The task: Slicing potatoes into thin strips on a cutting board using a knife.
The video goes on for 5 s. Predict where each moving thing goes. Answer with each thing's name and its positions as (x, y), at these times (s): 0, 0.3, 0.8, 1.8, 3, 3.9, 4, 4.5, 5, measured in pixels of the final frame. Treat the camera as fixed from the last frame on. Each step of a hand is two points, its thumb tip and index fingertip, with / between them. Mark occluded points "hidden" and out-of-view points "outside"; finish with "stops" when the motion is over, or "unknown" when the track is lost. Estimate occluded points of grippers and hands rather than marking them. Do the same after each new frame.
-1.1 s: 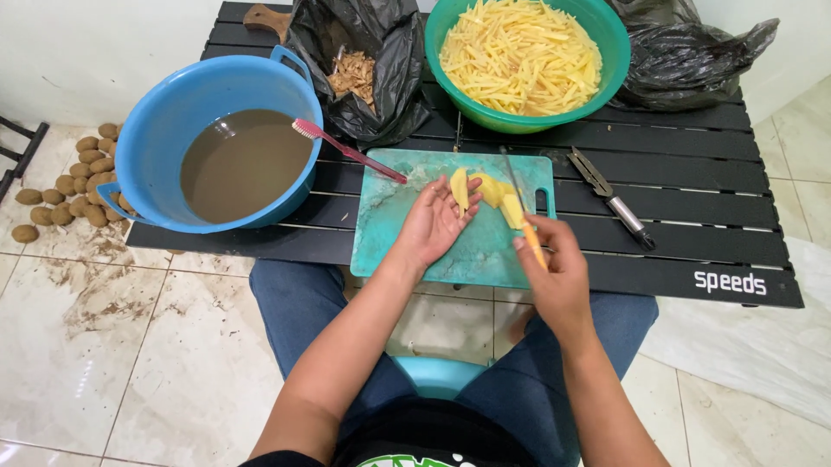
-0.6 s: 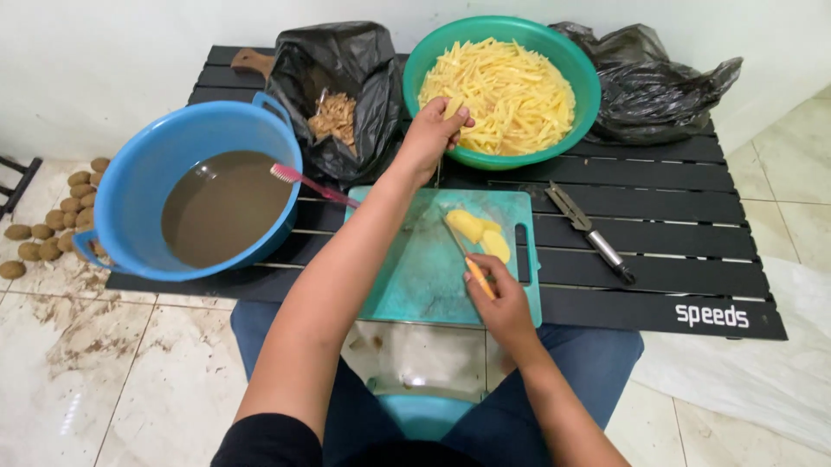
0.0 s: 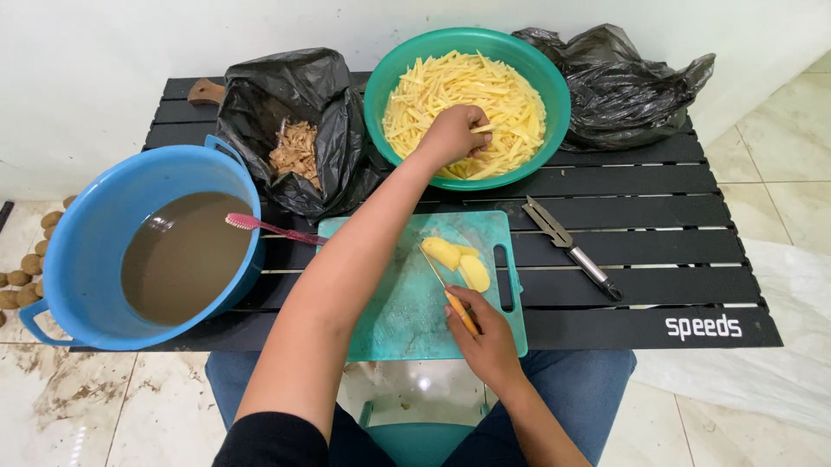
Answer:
left hand: (491, 136)/(482, 138) (496, 122)/(472, 126) (503, 115)/(498, 119) (476, 130)/(499, 87) (468, 172)/(508, 160) (475, 59)/(498, 40) (476, 68)/(494, 49) (460, 67)/(420, 66) (480, 154)/(460, 81)

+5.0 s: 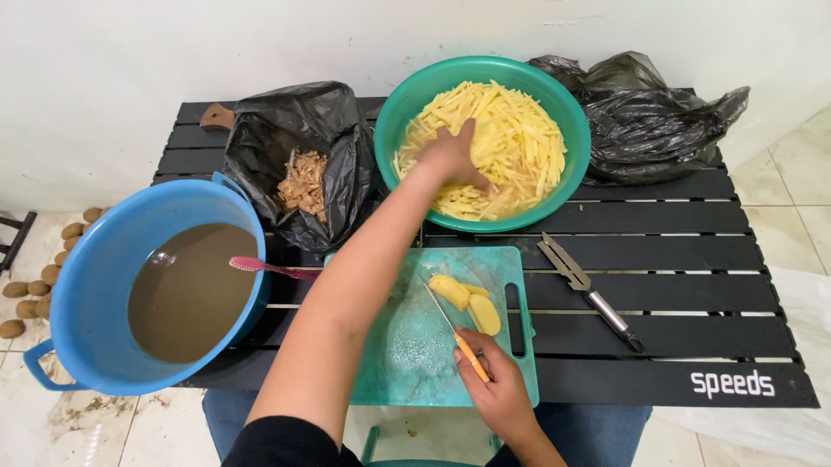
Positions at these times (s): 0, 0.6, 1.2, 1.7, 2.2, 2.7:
orange-handled knife: (456, 332) (458, 332) (457, 332) (457, 332) (458, 334) (481, 311)
left hand: (490, 194)/(471, 116) (478, 92)/(472, 48) (486, 84)/(480, 70) (458, 141)/(431, 123) (466, 66)/(459, 77) (462, 204)/(458, 191)
right hand: (459, 357)/(453, 335) (459, 357)/(457, 334) (460, 357)/(455, 334) (460, 357)/(455, 333) (458, 355)/(455, 332) (489, 340)/(488, 320)

